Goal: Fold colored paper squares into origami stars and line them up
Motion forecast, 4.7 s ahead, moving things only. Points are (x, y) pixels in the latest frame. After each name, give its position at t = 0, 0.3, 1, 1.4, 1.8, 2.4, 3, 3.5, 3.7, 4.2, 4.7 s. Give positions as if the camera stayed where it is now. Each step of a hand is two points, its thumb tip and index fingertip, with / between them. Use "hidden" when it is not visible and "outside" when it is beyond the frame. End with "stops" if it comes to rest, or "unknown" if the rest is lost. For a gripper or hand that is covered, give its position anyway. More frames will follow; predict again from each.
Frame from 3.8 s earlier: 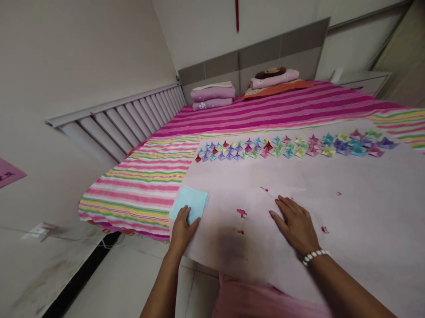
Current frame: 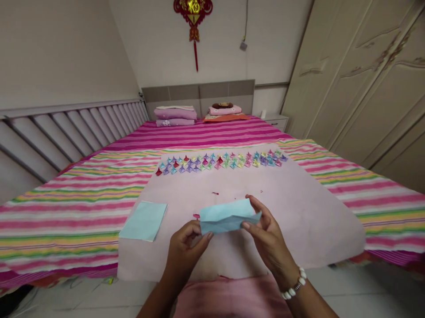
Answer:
light blue paper square: (228, 216) (225, 220) (215, 225) (215, 223) (216, 223) (215, 224) (220, 229) (229, 238) (229, 238) (227, 235) (231, 246)
left hand: (211, 234)/(202, 242) (211, 227)/(203, 208) (219, 227)/(221, 223) (223, 231)/(222, 235) (220, 228)/(224, 233) (224, 233)/(224, 232) (218, 231)/(218, 235) (221, 237)/(223, 237) (221, 236)/(222, 226) (218, 235)/(220, 227) (222, 238)/(222, 242)
right hand: (245, 221)/(249, 201) (238, 220)/(235, 213) (236, 239)/(226, 232) (232, 244)/(233, 242) (229, 230)/(234, 238) (225, 229)/(230, 214) (226, 238)/(226, 232) (230, 227)/(227, 229) (233, 227)/(233, 229) (241, 224)/(245, 233) (227, 241)/(228, 228)

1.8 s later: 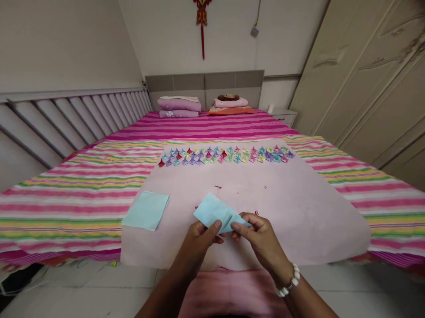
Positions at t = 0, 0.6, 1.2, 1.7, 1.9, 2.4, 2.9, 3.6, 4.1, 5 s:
light blue paper square: (220, 216) (219, 218) (224, 223) (233, 232) (233, 231) (231, 229) (235, 240) (233, 236) (230, 227) (219, 240)
left hand: (223, 222)/(227, 227) (227, 227)/(227, 226) (221, 224)/(220, 229) (224, 230)/(226, 230) (224, 230)/(225, 220) (221, 228)/(223, 221) (224, 232)/(224, 235) (223, 230)/(213, 241) (221, 232)/(212, 244) (221, 218)/(213, 230)
right hand: (232, 224)/(236, 232) (228, 223)/(233, 208) (230, 232)/(229, 226) (234, 221)/(230, 222) (237, 221)/(236, 223) (245, 218)/(249, 228) (230, 235)/(231, 222) (244, 209)/(239, 210) (227, 226)/(235, 233) (217, 237)/(232, 245)

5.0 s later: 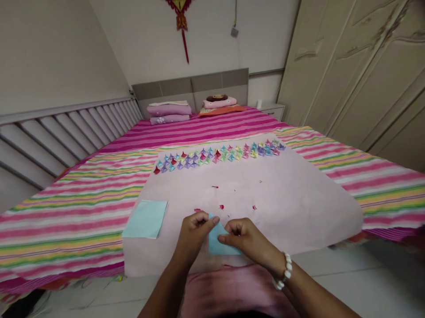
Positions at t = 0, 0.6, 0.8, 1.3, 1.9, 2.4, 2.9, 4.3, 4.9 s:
light blue paper square: (218, 238) (228, 230) (229, 231) (230, 234) (228, 230) (225, 231) (224, 233) (229, 236) (226, 246)
left hand: (219, 217)/(212, 230) (222, 229)/(224, 226) (223, 229)/(226, 225) (223, 233)/(227, 227) (224, 229)/(225, 225) (227, 228)/(227, 220) (219, 230)/(222, 212) (218, 225)/(221, 216) (222, 227)/(220, 227)
right hand: (217, 236)/(232, 242) (226, 220)/(230, 233) (233, 213)/(235, 231) (231, 216)/(234, 231) (225, 229)/(225, 228) (229, 225)/(223, 228) (230, 225)/(218, 219) (237, 228)/(227, 224) (228, 232)/(224, 214)

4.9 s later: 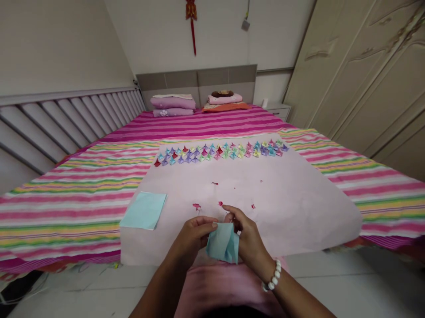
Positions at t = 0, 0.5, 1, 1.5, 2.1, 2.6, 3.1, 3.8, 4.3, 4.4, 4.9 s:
light blue paper square: (223, 242) (222, 238) (218, 245) (214, 241) (213, 232) (220, 223) (218, 227) (223, 229) (222, 227) stops
left hand: (220, 224)/(218, 223) (218, 222)/(224, 231) (215, 225)/(225, 227) (211, 222)/(216, 220) (207, 217)/(206, 216) (212, 223)/(208, 229) (215, 221)/(214, 231) (216, 227)/(215, 219) (219, 235)/(219, 236) (218, 234)/(219, 236) (221, 231)/(219, 225)
right hand: (226, 229)/(223, 210) (230, 229)/(221, 231) (236, 242)/(217, 240) (230, 243)/(219, 245) (216, 231)/(220, 219) (219, 225)/(218, 224) (222, 227)/(225, 229) (224, 227)/(231, 234) (225, 228)/(225, 222) (227, 228)/(226, 209) (224, 231)/(222, 215)

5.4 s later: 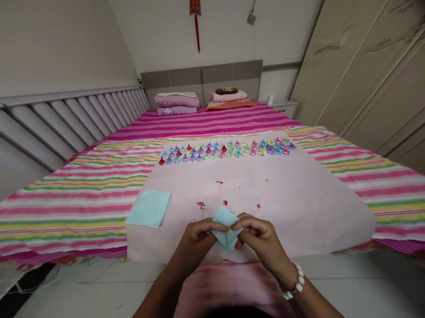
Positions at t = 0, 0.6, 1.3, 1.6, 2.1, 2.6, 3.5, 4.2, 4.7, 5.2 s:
light blue paper square: (226, 227) (225, 228) (229, 232) (229, 234) (230, 224) (229, 226) (234, 227) (229, 230) (230, 236) (230, 237)
left hand: (222, 234)/(229, 230) (225, 229)/(224, 223) (228, 231)/(217, 210) (223, 230)/(212, 206) (221, 220)/(214, 206) (222, 226)/(222, 235) (227, 231)/(230, 217) (227, 230)/(233, 227) (219, 228)/(227, 227) (232, 235)/(228, 228)
right hand: (236, 232)/(234, 230) (238, 235)/(230, 235) (229, 233)/(233, 236) (228, 235)/(228, 238) (230, 223)/(229, 226) (243, 223)/(236, 206) (237, 228)/(237, 227) (233, 228)/(234, 230) (240, 233)/(239, 231) (239, 229)/(239, 236)

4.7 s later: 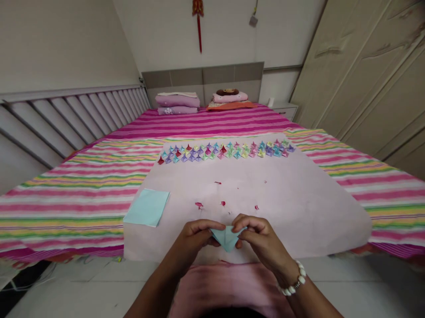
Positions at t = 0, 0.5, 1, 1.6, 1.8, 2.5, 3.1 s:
light blue paper square: (227, 237) (227, 237) (228, 236) (228, 237) (228, 235) (224, 223) (225, 230)
left hand: (216, 229)/(224, 228) (228, 236)/(225, 229) (227, 238)/(228, 226) (227, 229)/(224, 227) (226, 226)/(225, 231) (227, 224)/(227, 235) (218, 226)/(212, 239)
right hand: (237, 234)/(235, 232) (236, 230)/(236, 237) (228, 235)/(227, 230) (226, 230)/(229, 235) (226, 228)/(230, 233) (230, 217)/(230, 223) (229, 218)/(230, 230)

